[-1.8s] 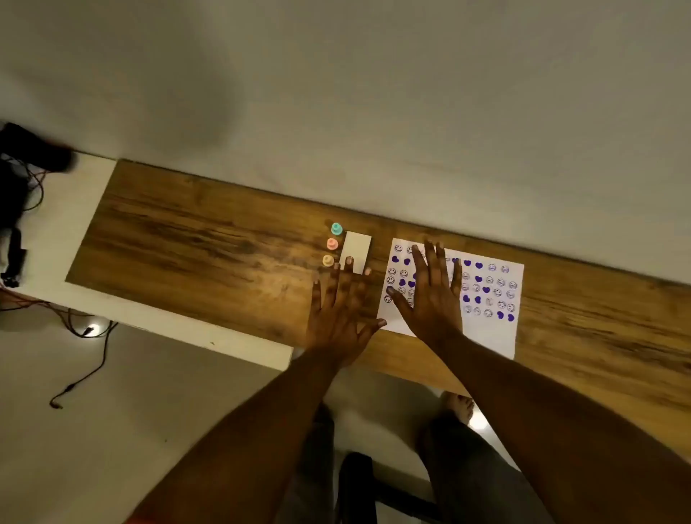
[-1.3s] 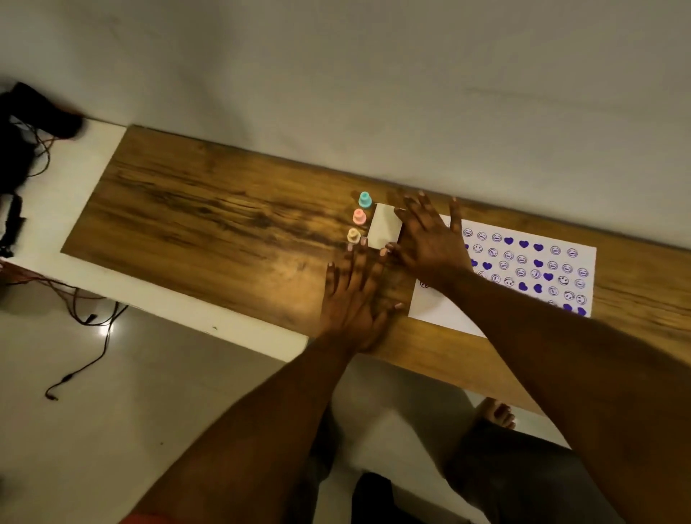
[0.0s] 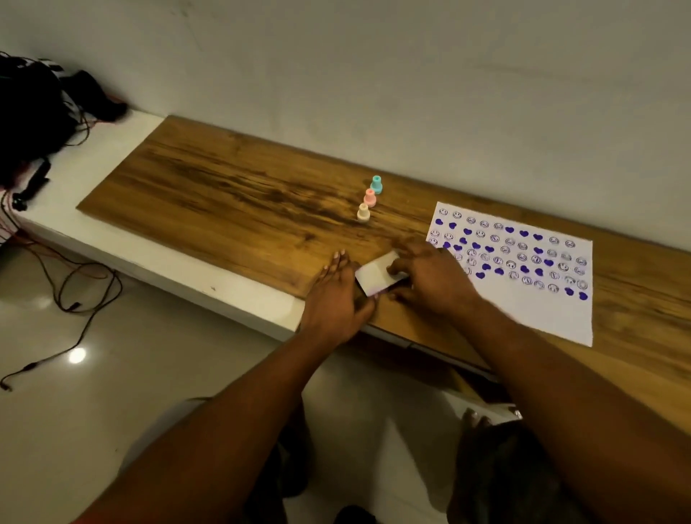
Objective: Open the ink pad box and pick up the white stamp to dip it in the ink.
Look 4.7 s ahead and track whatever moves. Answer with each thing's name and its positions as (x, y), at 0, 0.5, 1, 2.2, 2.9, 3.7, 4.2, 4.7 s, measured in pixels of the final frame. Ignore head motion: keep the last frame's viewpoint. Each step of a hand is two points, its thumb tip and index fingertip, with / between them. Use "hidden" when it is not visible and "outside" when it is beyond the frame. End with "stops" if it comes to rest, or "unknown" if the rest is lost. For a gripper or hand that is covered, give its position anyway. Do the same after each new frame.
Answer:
white stamp: (363, 212) (363, 212) (363, 212) (363, 212) (357, 218) (346, 252) (368, 247) (384, 275)
white stamp cap: hidden hidden hidden hidden hidden (339, 258) (360, 253) (358, 256)
left hand: (375, 294)/(352, 258) (373, 292)/(358, 256) (373, 294)/(354, 250) (375, 292)/(356, 244) (345, 283)/(332, 237) (348, 261)/(335, 248) (367, 264)/(358, 248) (367, 265)/(358, 249)
right hand: (390, 295)/(388, 267) (394, 283)/(383, 251) (394, 259)/(388, 259) (394, 241)/(388, 231) (359, 224)/(352, 203) (345, 253)/(342, 245) (369, 249)/(365, 238) (385, 274)/(383, 262)

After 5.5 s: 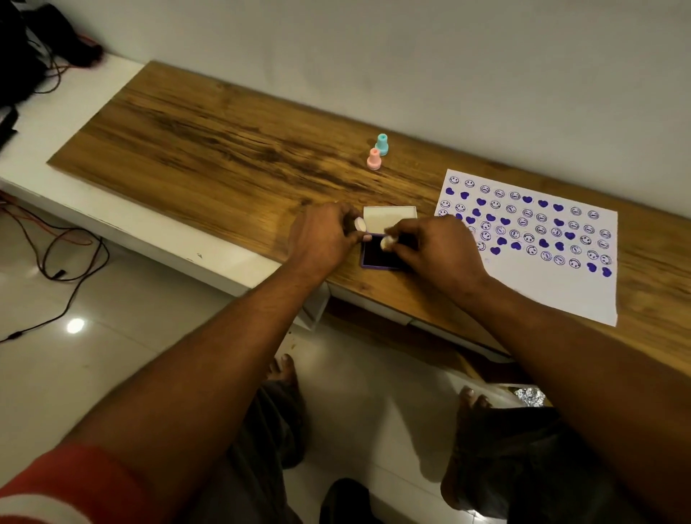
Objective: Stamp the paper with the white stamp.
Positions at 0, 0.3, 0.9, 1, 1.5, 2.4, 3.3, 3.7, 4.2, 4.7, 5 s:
white stamp: (388, 243) (489, 211) (518, 245) (516, 250) (516, 250) (513, 249) (538, 225) (492, 222) (445, 222) (430, 222) (410, 215)
white stamp cap: (360, 225) (401, 223) (490, 298) (489, 298) (488, 296) (488, 299) (486, 263) (463, 240) (434, 229) (421, 228) (404, 221)
left hand: (369, 232)/(359, 214) (406, 233)/(400, 211) (499, 306)/(500, 286) (498, 306)/(498, 284) (497, 305)/(494, 280) (496, 307)/(495, 282) (499, 273)/(484, 249) (478, 248)/(458, 224) (452, 240)/(432, 217) (430, 238)/(418, 218) (419, 230)/(405, 213)
right hand: (391, 240)/(388, 224) (486, 218)/(494, 200) (523, 254)/(522, 236) (521, 256)/(520, 239) (520, 251)/(521, 234) (517, 249)/(521, 233) (533, 227)/(545, 215) (492, 227)/(499, 211) (449, 226)/(454, 210) (436, 227)/(436, 214) (415, 215)/(419, 204)

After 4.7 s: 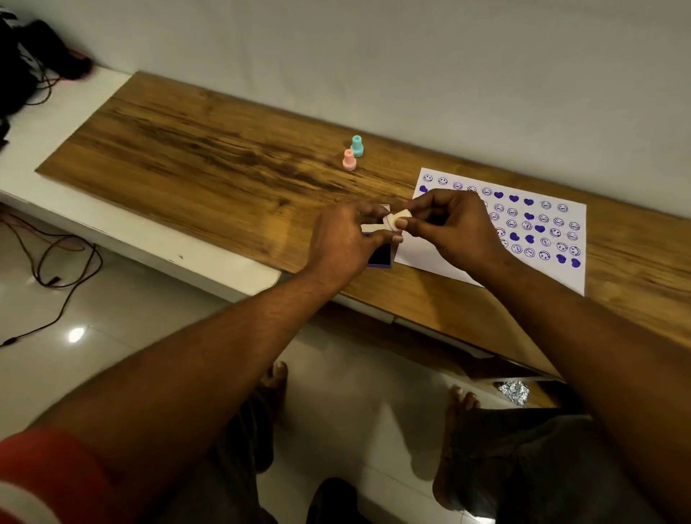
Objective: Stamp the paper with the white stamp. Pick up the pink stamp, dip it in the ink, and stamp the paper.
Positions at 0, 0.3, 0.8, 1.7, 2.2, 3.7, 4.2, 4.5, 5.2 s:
white stamp: (398, 218) (378, 211) (331, 192) (305, 223) stops
pink stamp: (349, 160) (349, 160) (349, 160) (349, 158) (343, 173) (371, 236) (370, 241) (368, 242) (410, 213)
white stamp cap: (389, 224) (371, 217) (323, 197) hidden hidden hidden hidden hidden hidden
pink stamp cap: hidden hidden hidden hidden hidden (314, 209) (309, 258) (313, 254) (314, 255)
left hand: (398, 233)/(386, 214) (385, 225)/(373, 209) (342, 226)/(326, 200) (272, 191)/(267, 166) (283, 184)/(266, 159) (323, 215)/(313, 199) (312, 262)/(304, 248) (314, 258)/(307, 240) (315, 262)/(308, 239)
right hand: (401, 221)/(403, 210) (381, 210)/(387, 200) (326, 192)/(335, 181) (340, 159)/(343, 143) (332, 171)/(334, 158) (365, 236)/(365, 220) (363, 239)/(365, 226) (363, 239)/(365, 230) (402, 219)/(410, 207)

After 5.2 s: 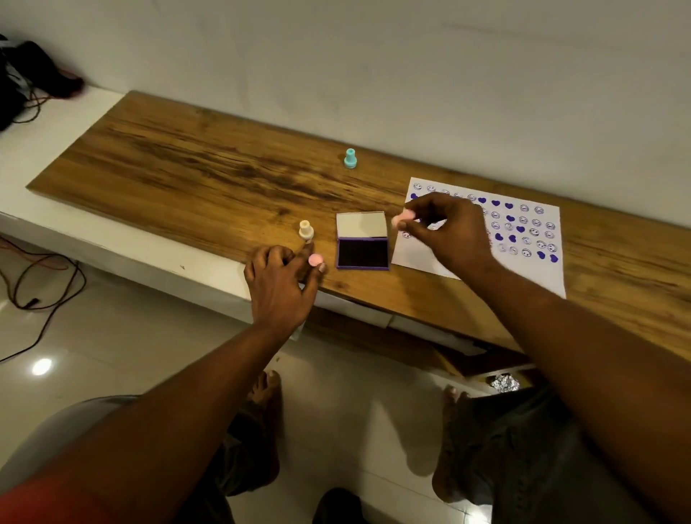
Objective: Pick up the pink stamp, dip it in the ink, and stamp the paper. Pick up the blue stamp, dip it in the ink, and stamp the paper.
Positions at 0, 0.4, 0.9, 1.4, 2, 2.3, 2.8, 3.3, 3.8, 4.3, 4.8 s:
pink stamp: (404, 218) (504, 241) (486, 246) (488, 247) (488, 248) (521, 208) (358, 229) (317, 253) stops
paper with purple stamp prints: (484, 236) (484, 236) (484, 236) (484, 236) (484, 236) (467, 237) (477, 238) stops
left hand: (317, 267)/(309, 246) (316, 269)/(305, 252) (317, 266)/(305, 248) (317, 266)/(304, 248) (318, 266)/(305, 249) (319, 266)/(305, 250) (318, 267)/(307, 256) (315, 269)/(303, 259) (313, 269)/(306, 261) (309, 251)/(296, 232) (324, 193)/(320, 179)
right hand: (400, 222)/(406, 211) (498, 248)/(509, 233) (484, 250)/(489, 238) (486, 249)/(491, 237) (486, 248)/(493, 236) (515, 207)/(525, 205) (352, 235)/(359, 219) (314, 255)/(317, 244) (312, 255)/(310, 248) (313, 224)/(322, 209) (347, 160)/(345, 147)

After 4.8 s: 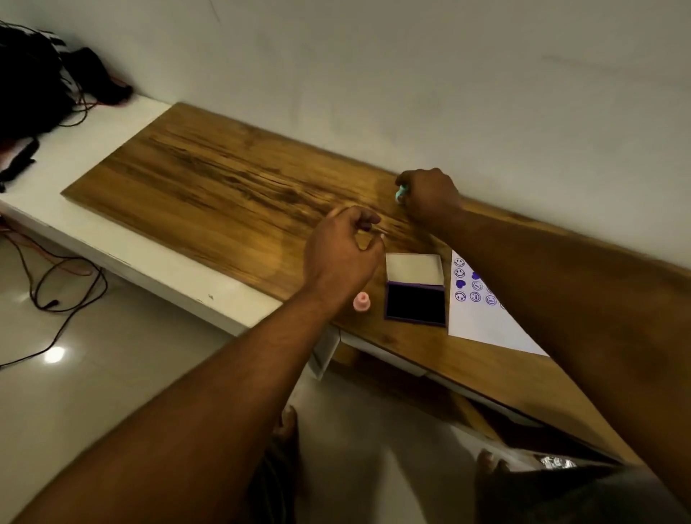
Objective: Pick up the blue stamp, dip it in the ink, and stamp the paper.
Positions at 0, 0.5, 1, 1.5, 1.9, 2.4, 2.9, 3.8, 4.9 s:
blue stamp: (401, 194) (487, 266) (484, 351) (567, 295) (437, 301) (431, 301) (568, 301) (587, 315) (587, 317)
blue stamp cap: hidden hidden (478, 362) (437, 350) (433, 346) (432, 345) (434, 343) stops
left hand: (381, 232)/(378, 216) (487, 284)/(469, 261) (495, 371)/(475, 343) (449, 359)/(430, 335) (448, 349)/(427, 324) stops
right hand: (402, 194)/(400, 179) (479, 271)/(489, 264) (488, 360)/(489, 348) (565, 303)/(572, 284) (439, 302)/(439, 285) (431, 300)/(432, 285) (565, 309)/(577, 295) (585, 320)/(596, 305) (585, 318)/(592, 306)

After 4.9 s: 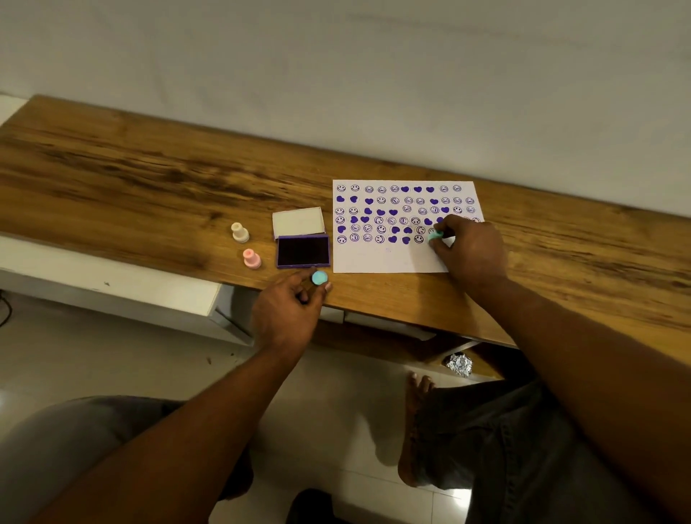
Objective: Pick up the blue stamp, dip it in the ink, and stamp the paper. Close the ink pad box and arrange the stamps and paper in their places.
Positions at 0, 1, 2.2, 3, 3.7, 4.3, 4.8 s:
blue stamp: (435, 234) (336, 256) (303, 277) (256, 251) (252, 245) stops
blue stamp cap: (320, 278) (319, 278) (301, 281) hidden hidden hidden hidden
left hand: (325, 280)/(309, 268) (320, 283)/(307, 270) (306, 286)/(296, 275) (267, 287)/(249, 275) (313, 292)/(296, 257) (318, 293)/(297, 253) (318, 291)/(296, 260)
right hand: (433, 236)/(439, 226) (336, 262)/(338, 247) (303, 278)/(302, 260) (256, 249)/(254, 235) (299, 206)/(300, 188) (298, 206)/(299, 202) (295, 229)/(298, 224)

